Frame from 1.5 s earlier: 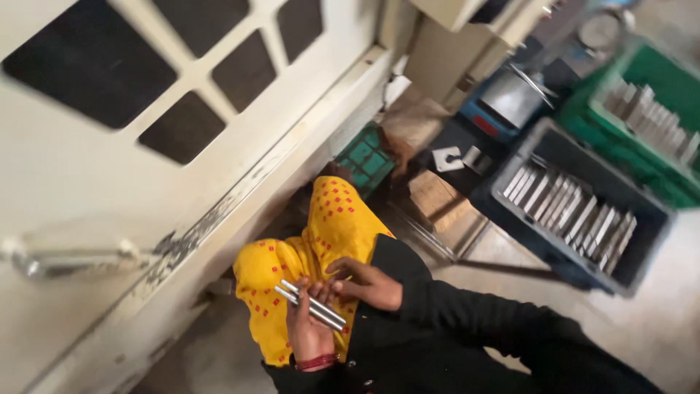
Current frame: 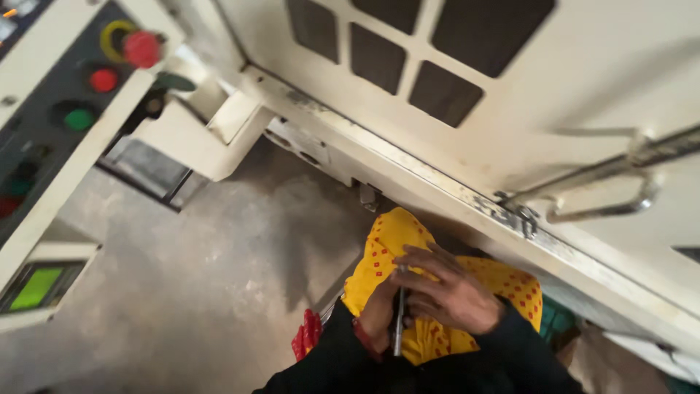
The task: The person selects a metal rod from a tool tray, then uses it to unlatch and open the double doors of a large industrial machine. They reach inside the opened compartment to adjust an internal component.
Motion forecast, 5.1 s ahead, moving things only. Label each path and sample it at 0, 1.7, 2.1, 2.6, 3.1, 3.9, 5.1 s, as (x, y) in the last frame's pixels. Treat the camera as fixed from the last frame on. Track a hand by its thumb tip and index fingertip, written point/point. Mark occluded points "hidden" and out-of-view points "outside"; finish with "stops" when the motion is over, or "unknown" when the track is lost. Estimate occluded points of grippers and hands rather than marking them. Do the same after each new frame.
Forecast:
steel rod: (398, 323) (465, 278) (537, 224) (653, 138) (669, 166) (623, 163) outside
steel rod: hidden hidden (606, 232) (611, 218) (628, 245) (655, 249) (652, 233)
cream sliding machine door with long handle: (437, 71) (437, 71) (437, 71) (463, 65) (474, 80) (456, 37) (542, 70)
cream sliding machine door with short chrome handle: (651, 230) (651, 230) (641, 217) (630, 202) outside outside outside
left hand: (395, 269)/(417, 280) (486, 283)/(497, 273) (633, 125)/(621, 115) (677, 156)/(689, 98) outside (683, 132)/(662, 131) outside
right hand: (416, 311)/(397, 278) (694, 267)/(665, 233) (646, 221)/(613, 193) (639, 221)/(593, 215) (657, 247)/(617, 220) (657, 259)/(619, 229) (653, 239)/(618, 220)

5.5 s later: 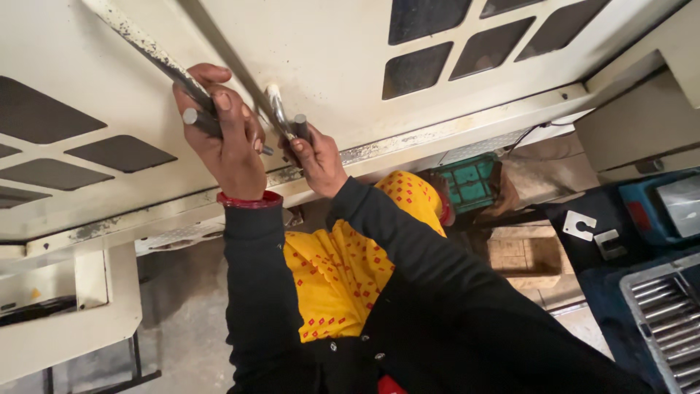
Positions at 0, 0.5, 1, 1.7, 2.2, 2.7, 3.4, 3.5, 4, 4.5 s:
steel rod: (222, 130) (218, 128) (208, 136) (207, 141) (209, 142) (204, 143) (201, 141) (199, 139) (205, 140) (199, 138)
cream sliding machine door with long handle: (93, 126) (100, 124) (67, 130) (54, 149) (42, 161) (29, 164) (29, 155) (28, 153) (13, 159) (13, 164)
cream sliding machine door with short chrome handle: (437, 55) (427, 57) (430, 50) (407, 54) (401, 57) (400, 54) (408, 52) (411, 49) (407, 49) (398, 46)
left hand: (218, 93)/(224, 84) (227, 97)/(217, 79) (218, 108)/(211, 75) (214, 114)/(208, 77) (218, 116)/(207, 78) (215, 114)/(203, 76) (210, 111)/(206, 71) (212, 110)/(210, 73) (218, 110)/(204, 69) (210, 110)/(202, 71)

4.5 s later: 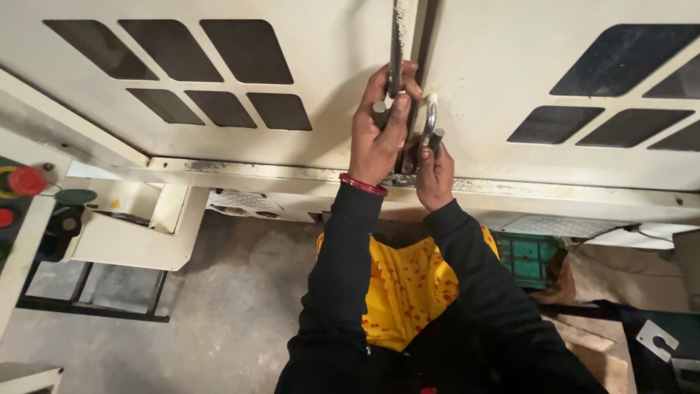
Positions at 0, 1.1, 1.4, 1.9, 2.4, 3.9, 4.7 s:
cream sliding machine door with long handle: (246, 88) (243, 105) (248, 116) (250, 113) (252, 113) (271, 121) (253, 85)
cream sliding machine door with short chrome handle: (567, 98) (532, 96) (506, 102) (495, 100) (483, 104) (488, 114) (557, 97)
left hand: (406, 96)/(409, 66) (399, 96)/(393, 60) (401, 96)/(394, 64) (401, 96)/(393, 60) (406, 97)/(393, 58) (401, 99)/(388, 61) (401, 97)/(400, 66)

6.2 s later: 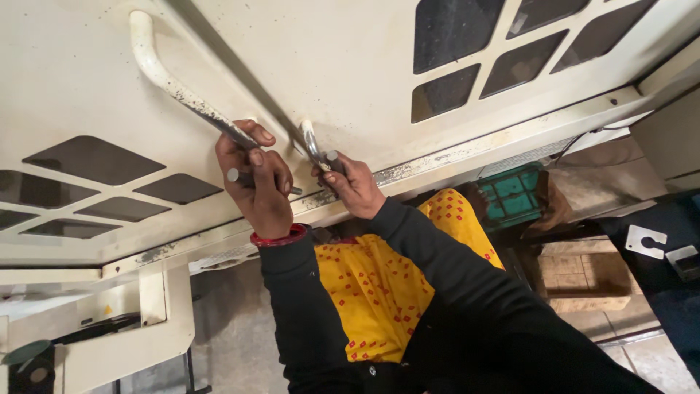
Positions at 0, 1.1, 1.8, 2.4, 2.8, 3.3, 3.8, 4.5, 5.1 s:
steel rod: (260, 182) (256, 184) (243, 180) (237, 164) (236, 170) (241, 164) (243, 162) (249, 158) (245, 168)
cream sliding machine door with long handle: (126, 175) (94, 189) (83, 206) (76, 217) (70, 224) (83, 221) (84, 220) (98, 217) (96, 209)
cream sliding machine door with short chrome handle: (465, 71) (471, 67) (451, 74) (430, 72) (410, 73) (387, 85) (370, 89) (375, 99) (447, 80)
left hand: (255, 148)/(246, 127) (253, 151)/(250, 130) (251, 156)/(253, 128) (247, 147)/(261, 140) (245, 148)/(256, 146) (250, 145)/(257, 133) (252, 144)/(265, 137) (261, 144)/(271, 132) (257, 154)/(275, 142)
right hand: (325, 173)/(317, 171) (328, 174)/(318, 170) (330, 174)/(321, 170) (327, 176)/(320, 171) (324, 178)/(317, 172) (318, 180)/(312, 172) (317, 185)/(311, 175) (320, 184)/(313, 173) (331, 181)/(323, 175)

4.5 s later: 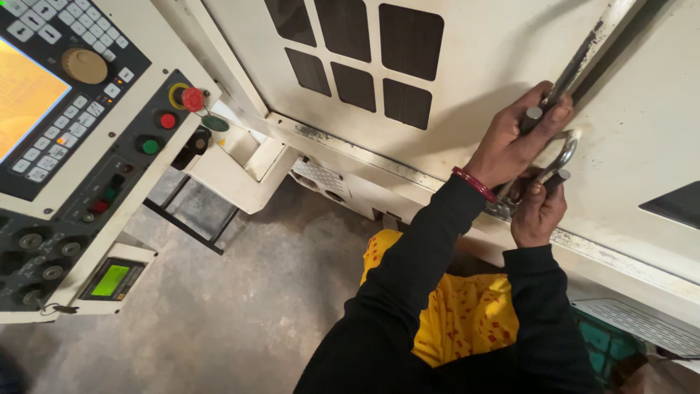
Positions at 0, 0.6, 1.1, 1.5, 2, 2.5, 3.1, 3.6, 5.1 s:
steel rod: (529, 120) (536, 125) (545, 126) (531, 135) (500, 138) (498, 143) (493, 137) (570, 172) (560, 163)
steel rod: (555, 182) (555, 192) (562, 188) (547, 188) (549, 186) (539, 185) (525, 184) (580, 386) (564, 365)
cream sliding machine door with long handle: (383, 74) (417, 68) (461, 62) (469, 59) (520, 44) (477, 83) (469, 106) (599, 136) (531, 101)
cream sliding machine door with short chrome handle: (645, 159) outside outside (682, 187) outside (680, 176) (646, 169) (661, 187) (661, 187)
left hand: (565, 117)/(568, 115) (574, 122)/(573, 125) (583, 117)/(575, 117) (564, 125)/(556, 117) (529, 120)/(526, 111) (518, 115)/(508, 104) (519, 120)/(501, 97) (604, 146)/(591, 120) (602, 140)/(583, 130)
right hand: (539, 186)/(529, 174) (541, 192)/(532, 181) (548, 188)/(538, 178) (534, 188)/(532, 180) (540, 190)/(533, 178) (531, 193)/(532, 171) (521, 193)/(523, 168) (580, 385)/(575, 374) (578, 351)/(558, 341)

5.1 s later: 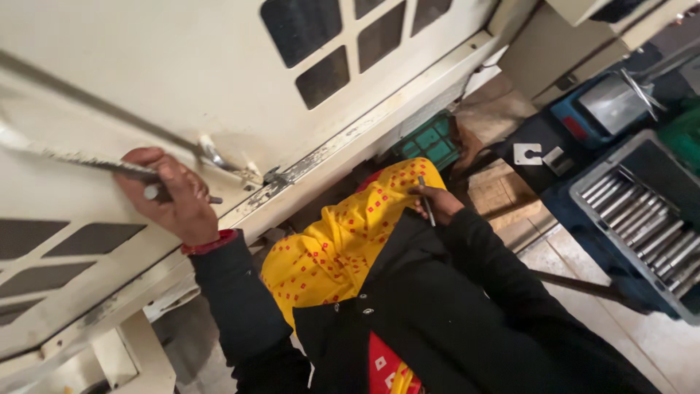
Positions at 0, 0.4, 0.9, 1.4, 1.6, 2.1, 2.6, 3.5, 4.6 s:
steel rod: (427, 201) (432, 196) (438, 198) (440, 200) (424, 201) (261, 167) (257, 162) (273, 157) (272, 155)
cream sliding machine door with long handle: (71, 213) (37, 243) (72, 225) (66, 225) (59, 232) (33, 257) (26, 281) outside (17, 279)
cream sliding machine door with short chrome handle: (312, 55) (312, 55) (312, 55) (312, 55) (312, 55) (312, 55) (381, 36) (381, 28) (389, 21)
left hand: (167, 161)/(160, 159) (163, 168)/(152, 159) (164, 163)/(161, 157) (169, 167)/(164, 156) (173, 171)/(169, 159) (182, 166)/(179, 159) (192, 173)/(196, 159) (184, 183)/(188, 158) (182, 181)/(192, 160)
right hand: (421, 186)/(410, 193) (426, 182)/(414, 188) (433, 183)/(420, 190) (432, 186)/(424, 191) (412, 191)/(407, 191) (259, 178)/(254, 167) (246, 174)/(248, 168) (274, 168)/(261, 166) (271, 166)/(264, 167)

